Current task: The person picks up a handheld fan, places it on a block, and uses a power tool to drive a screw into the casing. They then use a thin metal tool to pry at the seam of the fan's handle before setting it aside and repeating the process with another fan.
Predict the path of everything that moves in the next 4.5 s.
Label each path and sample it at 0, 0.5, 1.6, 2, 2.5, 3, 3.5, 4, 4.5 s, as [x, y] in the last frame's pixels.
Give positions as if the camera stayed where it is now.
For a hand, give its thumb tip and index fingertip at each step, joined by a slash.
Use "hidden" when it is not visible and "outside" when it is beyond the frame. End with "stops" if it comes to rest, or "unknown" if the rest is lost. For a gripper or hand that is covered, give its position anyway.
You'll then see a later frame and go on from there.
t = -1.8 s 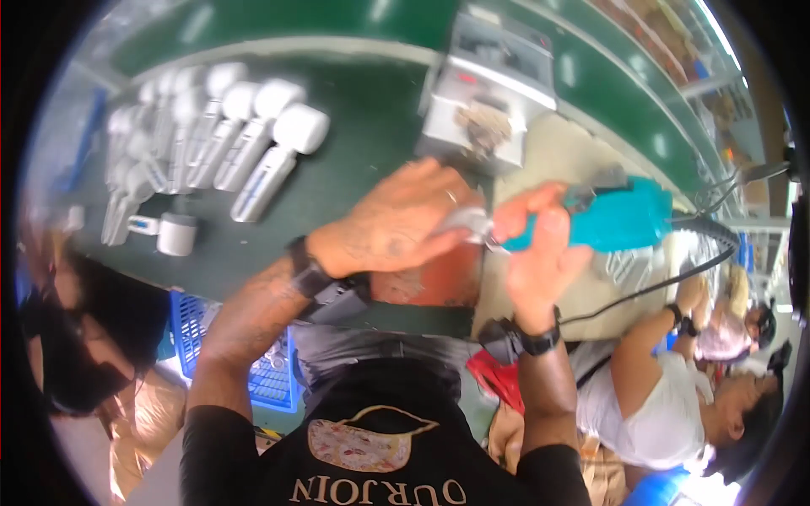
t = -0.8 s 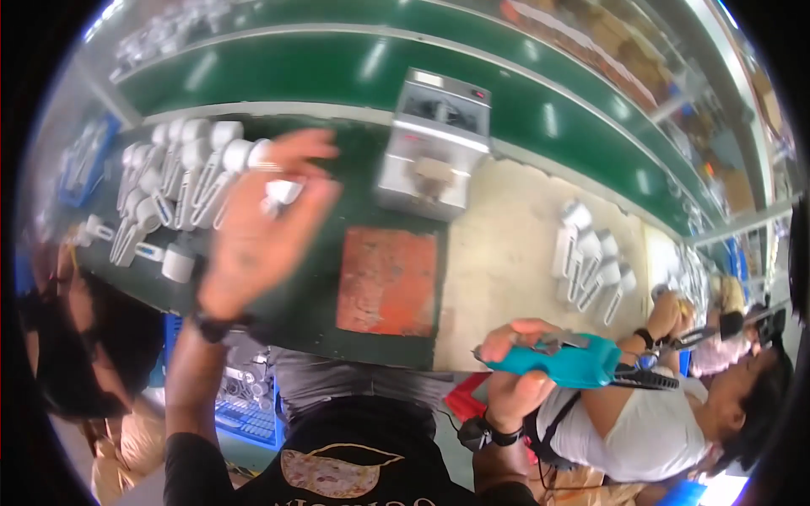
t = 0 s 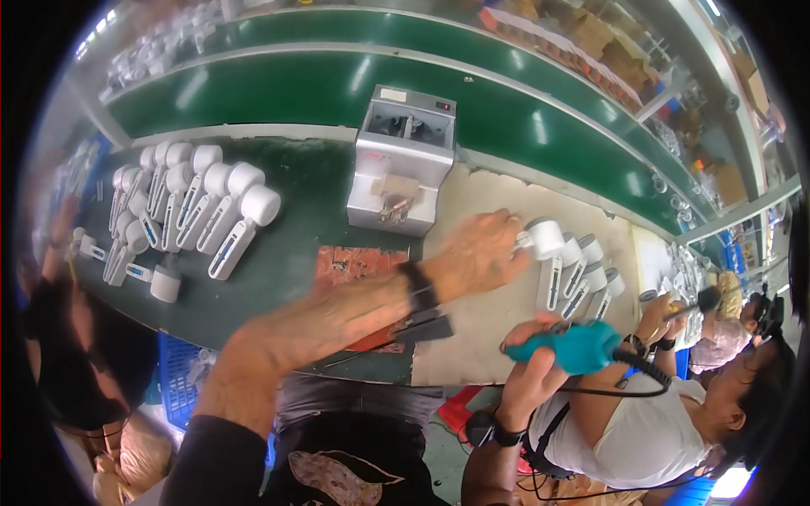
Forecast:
teal electric screwdriver: [567, 347] [521, 310] [502, 269] [499, 265] [523, 234] [503, 149] [458, 141] [486, 208] [479, 220]
white handheld fan: [532, 240] [415, 291] [410, 296] [407, 300] [416, 284] [422, 280] [415, 278] [414, 277] [407, 279]
left hand: [521, 257]/[514, 233] [401, 298]/[400, 277] [403, 307]/[403, 277] [401, 308]/[387, 289] [406, 294]/[405, 272] [407, 283]/[405, 261] [405, 296]/[408, 265] [401, 293]/[405, 259] [401, 291]/[398, 263]
right hand: [547, 356]/[540, 317] [527, 324]/[477, 261] [501, 273]/[460, 228] [491, 271]/[456, 226] [530, 224]/[479, 210] [478, 131]/[453, 135] [425, 135]/[416, 144] [455, 200]/[447, 193] [452, 221]/[445, 209]

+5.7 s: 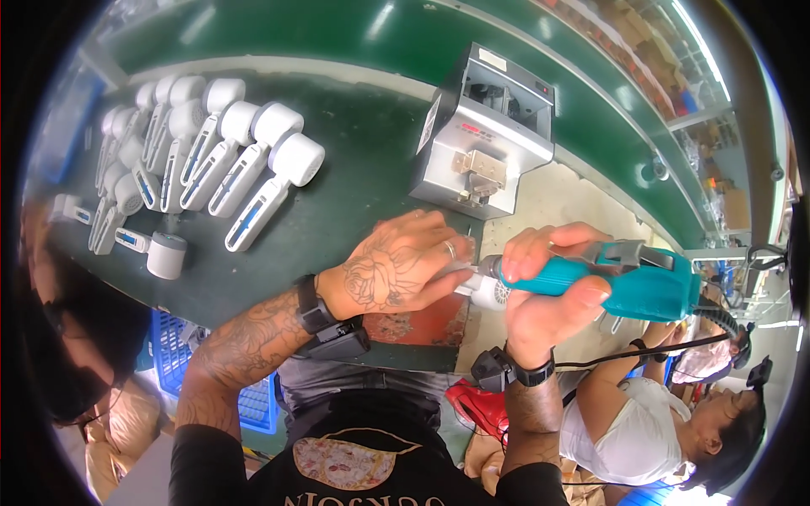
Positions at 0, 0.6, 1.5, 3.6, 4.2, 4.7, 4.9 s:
teal electric screwdriver: [605, 281] [599, 268] [587, 169] [536, 374] [585, 391] [590, 393] [603, 333]
white handheld fan: [468, 282] [470, 280] [467, 272] [99, 200] hidden hidden hidden
white handheld fan: hidden hidden [597, 271] [597, 271] [597, 271] [588, 249] [558, 269]
left hand: [462, 276]/[463, 256] [464, 289]/[458, 261] [453, 284]/[474, 251] [103, 204]/[111, 186] [552, 270]/[547, 244] [586, 266]/[573, 247] [547, 281]/[542, 259]
right hand: [611, 301]/[557, 229] [594, 276]/[553, 229] [565, 146]/[536, 141] [576, 400]/[543, 339] [560, 413]/[538, 354] [571, 392]/[564, 353] [588, 317]/[584, 299]

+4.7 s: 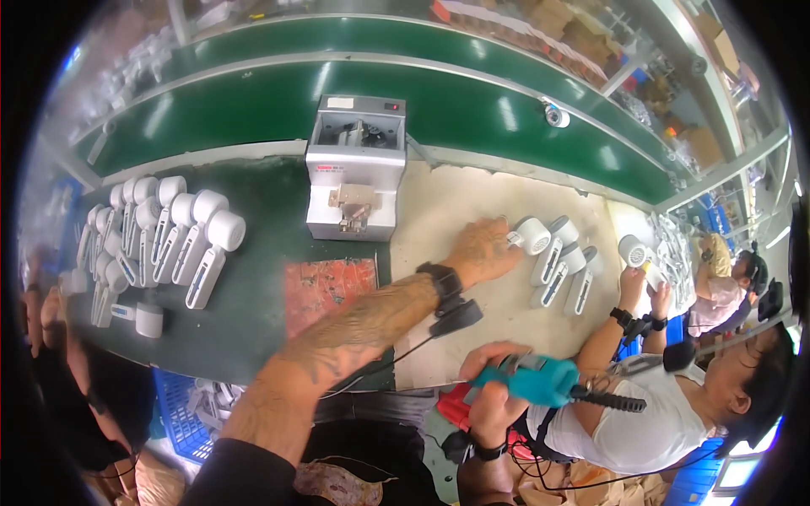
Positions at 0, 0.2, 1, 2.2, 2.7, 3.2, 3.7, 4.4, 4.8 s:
teal electric screwdriver: [532, 378] [538, 312] [459, 277] [456, 277] [450, 164] [418, 173] [436, 218] [423, 156] [428, 180]
white handheld fan: [519, 237] [467, 262] [378, 301] [376, 298] [377, 291] [368, 283] stops
left hand: [522, 254]/[505, 240] [457, 277]/[450, 258] [379, 313]/[375, 289] [381, 308]/[375, 287] [373, 302]/[373, 271] [369, 300]/[361, 270] [371, 302]/[364, 272] [367, 298]/[362, 270] [360, 293]/[363, 269]
right hand: [496, 379]/[496, 343] [507, 300]/[510, 285] [446, 286]/[416, 239] [428, 289]/[409, 241] [419, 147]/[399, 152] [383, 168]/[375, 180] [402, 219]/[397, 218] [388, 144]/[380, 152] [403, 170]/[387, 180]

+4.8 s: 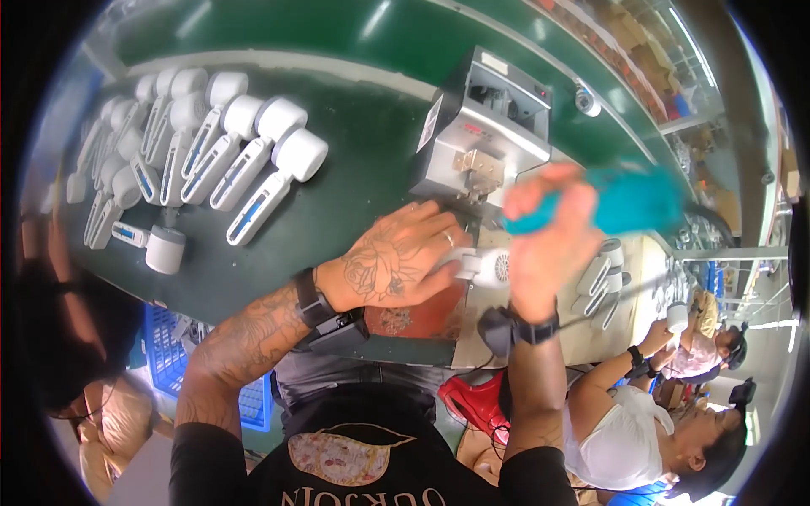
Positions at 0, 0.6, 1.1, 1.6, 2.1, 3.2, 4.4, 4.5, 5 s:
teal electric screwdriver: [601, 205] [586, 268] [546, 247] [562, 399] [568, 370] [579, 381] [597, 164] [594, 162] [605, 232]
white handheld fan: [466, 264] [469, 259] [440, 264] [189, 175] [113, 135] hidden hidden hidden hidden
white handheld fan: [605, 264] [605, 264] [605, 264] [605, 264] [605, 264] [558, 207] [469, 267] stops
left hand: [453, 270]/[463, 246] [455, 268]/[465, 245] [435, 274]/[462, 249] [161, 188]/[171, 161] [108, 127]/[122, 112] [558, 227]/[543, 204] [456, 280]/[475, 247] stops
right hand: [588, 187]/[549, 178] [569, 272]/[540, 240] [500, 250]/[500, 240] [595, 400]/[565, 348] [573, 390]/[534, 339] [570, 402]/[547, 350] [573, 138]/[542, 135] [571, 138]/[540, 136] [584, 211]/[549, 193]

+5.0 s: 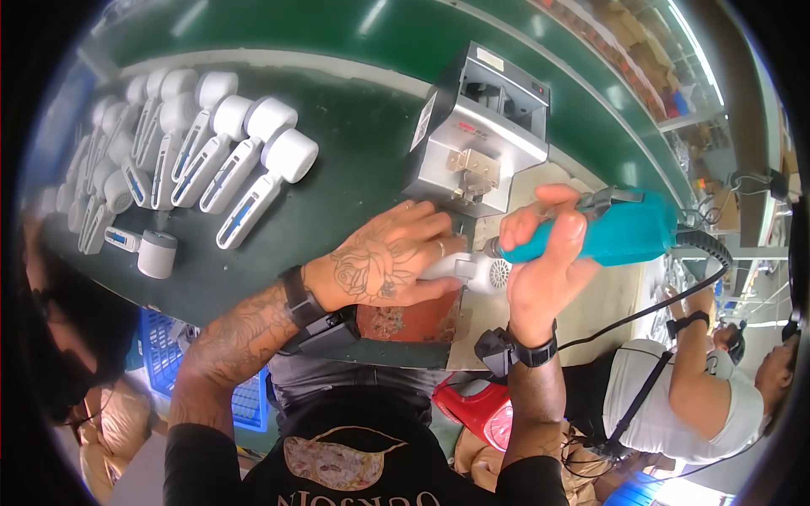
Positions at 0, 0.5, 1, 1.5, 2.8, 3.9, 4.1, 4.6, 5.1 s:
teal electric screwdriver: [597, 231] [583, 246] [597, 204] [592, 209] [596, 376] [578, 409] [590, 367] [608, 342] [605, 169]
white handheld fan: [462, 268] [460, 270] [463, 267] [457, 268] [419, 278] hidden hidden hidden hidden
white handheld fan: [561, 244] [561, 244] [561, 244] [561, 244] [561, 244] [553, 228] [553, 244] [474, 295] [463, 266]
left hand: [448, 283]/[462, 243] [447, 284]/[461, 245] [448, 280]/[458, 244] [436, 271]/[457, 241] [370, 290]/[374, 263] [555, 249]/[538, 219] [541, 259]/[534, 231] [456, 289]/[451, 267] [451, 281]/[454, 247]
right hand: [574, 210]/[538, 191] [555, 236]/[527, 227] [567, 174]/[533, 170] [573, 182]/[533, 171] [636, 399]/[600, 355] [552, 428]/[534, 371] [567, 372]/[554, 327] [622, 360]/[584, 298] [602, 152]/[545, 132]

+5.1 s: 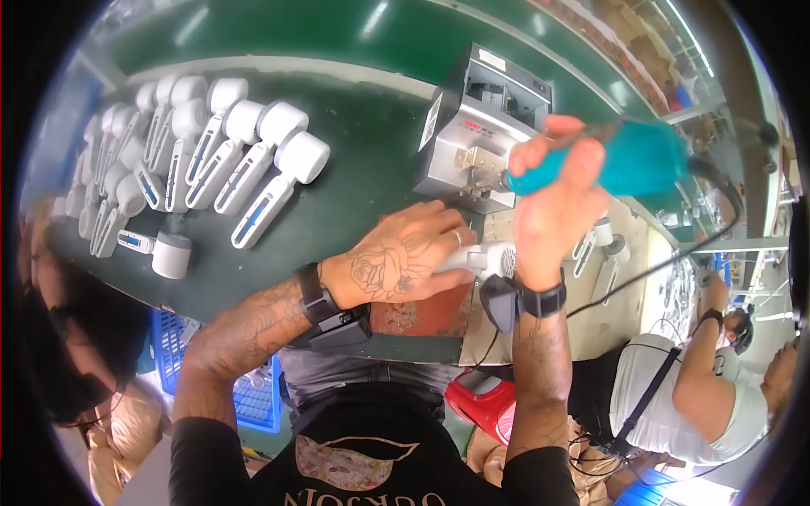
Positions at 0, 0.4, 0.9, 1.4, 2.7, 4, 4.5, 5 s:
teal electric screwdriver: [607, 162] [575, 158] [589, 227] [588, 215] [579, 262] [593, 357] [601, 387] [597, 369]
white handheld fan: [588, 226] [588, 226] [588, 226] [588, 226] [588, 226] [588, 226] [588, 226] [579, 210]
left hand: [463, 276]/[466, 243] [460, 276]/[463, 241] [461, 276]/[469, 244] [463, 276]/[467, 243] [451, 271]/[467, 241] [129, 131]/[90, 116] [587, 259]/[578, 224] [577, 221]/[564, 206]
right hand: [604, 146]/[551, 129] [556, 148]/[521, 148] [579, 228]/[540, 201] [571, 210]/[533, 198] [530, 266]/[514, 246] [593, 358]/[564, 331] [581, 406]/[565, 351] [580, 392]/[561, 337]

